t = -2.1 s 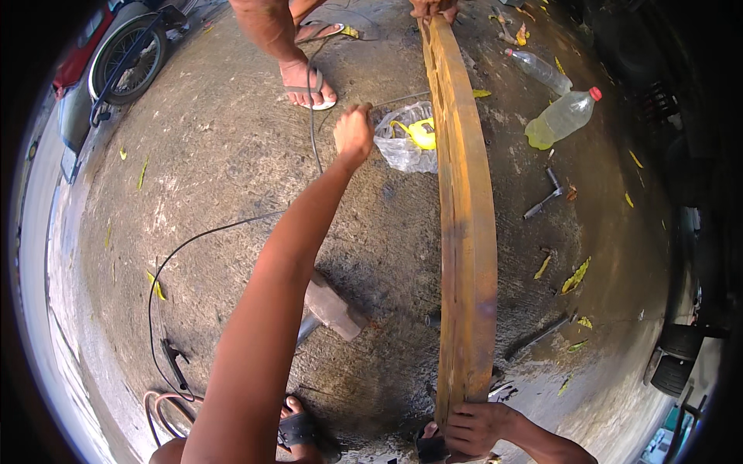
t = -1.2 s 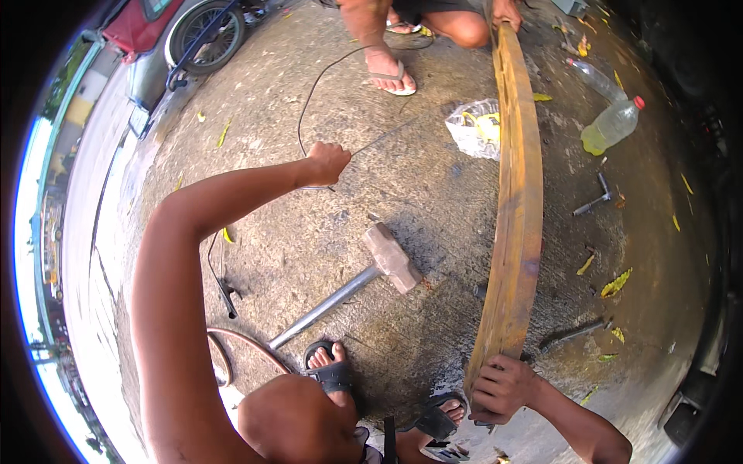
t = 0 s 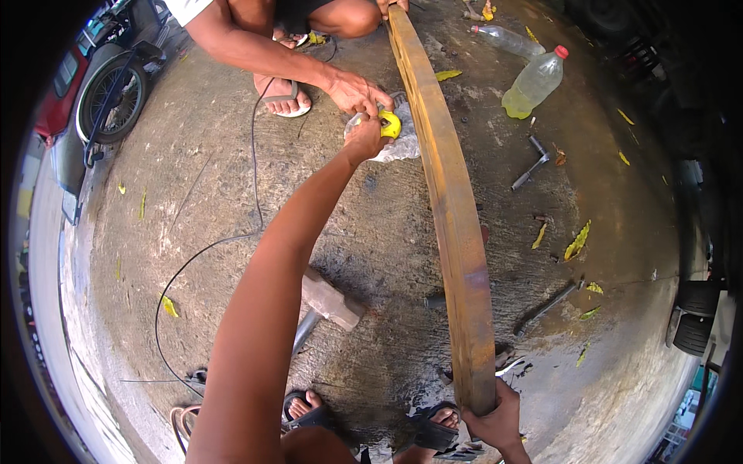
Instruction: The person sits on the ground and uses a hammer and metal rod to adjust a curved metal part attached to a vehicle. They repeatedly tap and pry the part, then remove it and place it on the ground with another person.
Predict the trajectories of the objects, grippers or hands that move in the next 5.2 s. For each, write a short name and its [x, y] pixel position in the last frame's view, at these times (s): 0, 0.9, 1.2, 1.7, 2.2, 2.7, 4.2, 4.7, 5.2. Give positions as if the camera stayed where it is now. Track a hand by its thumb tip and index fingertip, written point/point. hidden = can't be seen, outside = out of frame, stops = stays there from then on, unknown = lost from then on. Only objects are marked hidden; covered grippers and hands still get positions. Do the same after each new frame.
rusty steel channel beam with bolt plate: [457, 226] [433, 230] [456, 221] [419, 231] [375, 227] [375, 218] [377, 226] [377, 213] [377, 213]
yellow tape measure: [388, 125] [235, 230] stops
clear plastic bag: [395, 142] [366, 148] [413, 137] [481, 193] stops
sledgehammer with metal handle: [327, 302] [327, 302] [327, 302] [327, 302] [323, 296] [298, 294] [297, 303] stops
left hand: [393, 141]/[373, 115] [351, 170]/[330, 151] [448, 150]/[450, 142] [360, 216]/[371, 208] [315, 332]/[297, 319] [278, 326]/[263, 317] [351, 375]/[351, 372] [358, 367]/[347, 365] [367, 373]/[361, 366]
right hand: [459, 408]/[476, 392] [435, 409]/[451, 391] [460, 418]/[477, 400] [418, 409]/[437, 390] [363, 386]/[374, 370] [348, 383]/[362, 358] [420, 366]/[430, 369] [424, 364]/[437, 366] [430, 369]/[442, 367]

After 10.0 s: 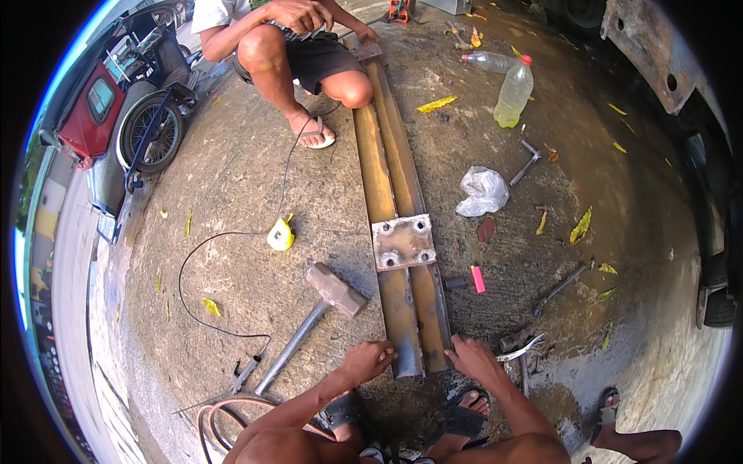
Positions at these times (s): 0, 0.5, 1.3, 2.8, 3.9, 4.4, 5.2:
left hand: [396, 355]/[391, 350] [400, 357]/[387, 344] [390, 361]/[378, 341] [378, 357]/[370, 340] [384, 358]/[369, 340] stops
right hand: [448, 352]/[459, 347] [456, 346]/[466, 344] [444, 356]/[454, 350] [430, 362]/[442, 358] stops

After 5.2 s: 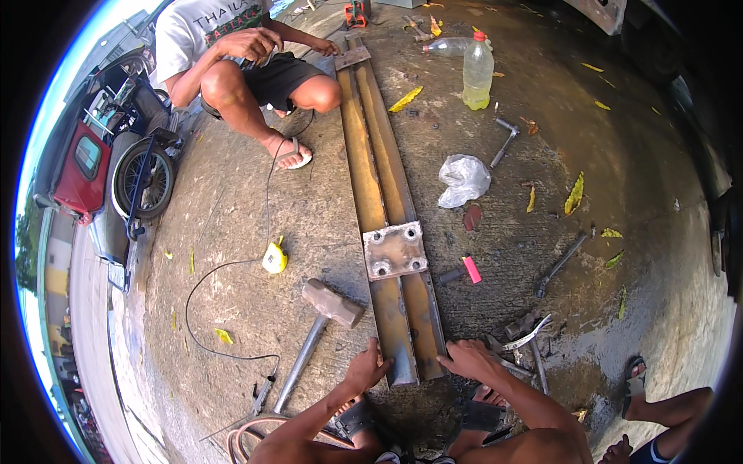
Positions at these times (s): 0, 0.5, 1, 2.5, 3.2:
left hand: [392, 361]/[376, 348] [393, 362]/[376, 347] [391, 361]/[376, 349] [390, 362]/[374, 345] [342, 355]/[332, 333]
right hand: [441, 359]/[455, 353] [440, 359]/[454, 353] [441, 359]/[455, 353] [445, 365]/[458, 360] [512, 319]/[518, 323]

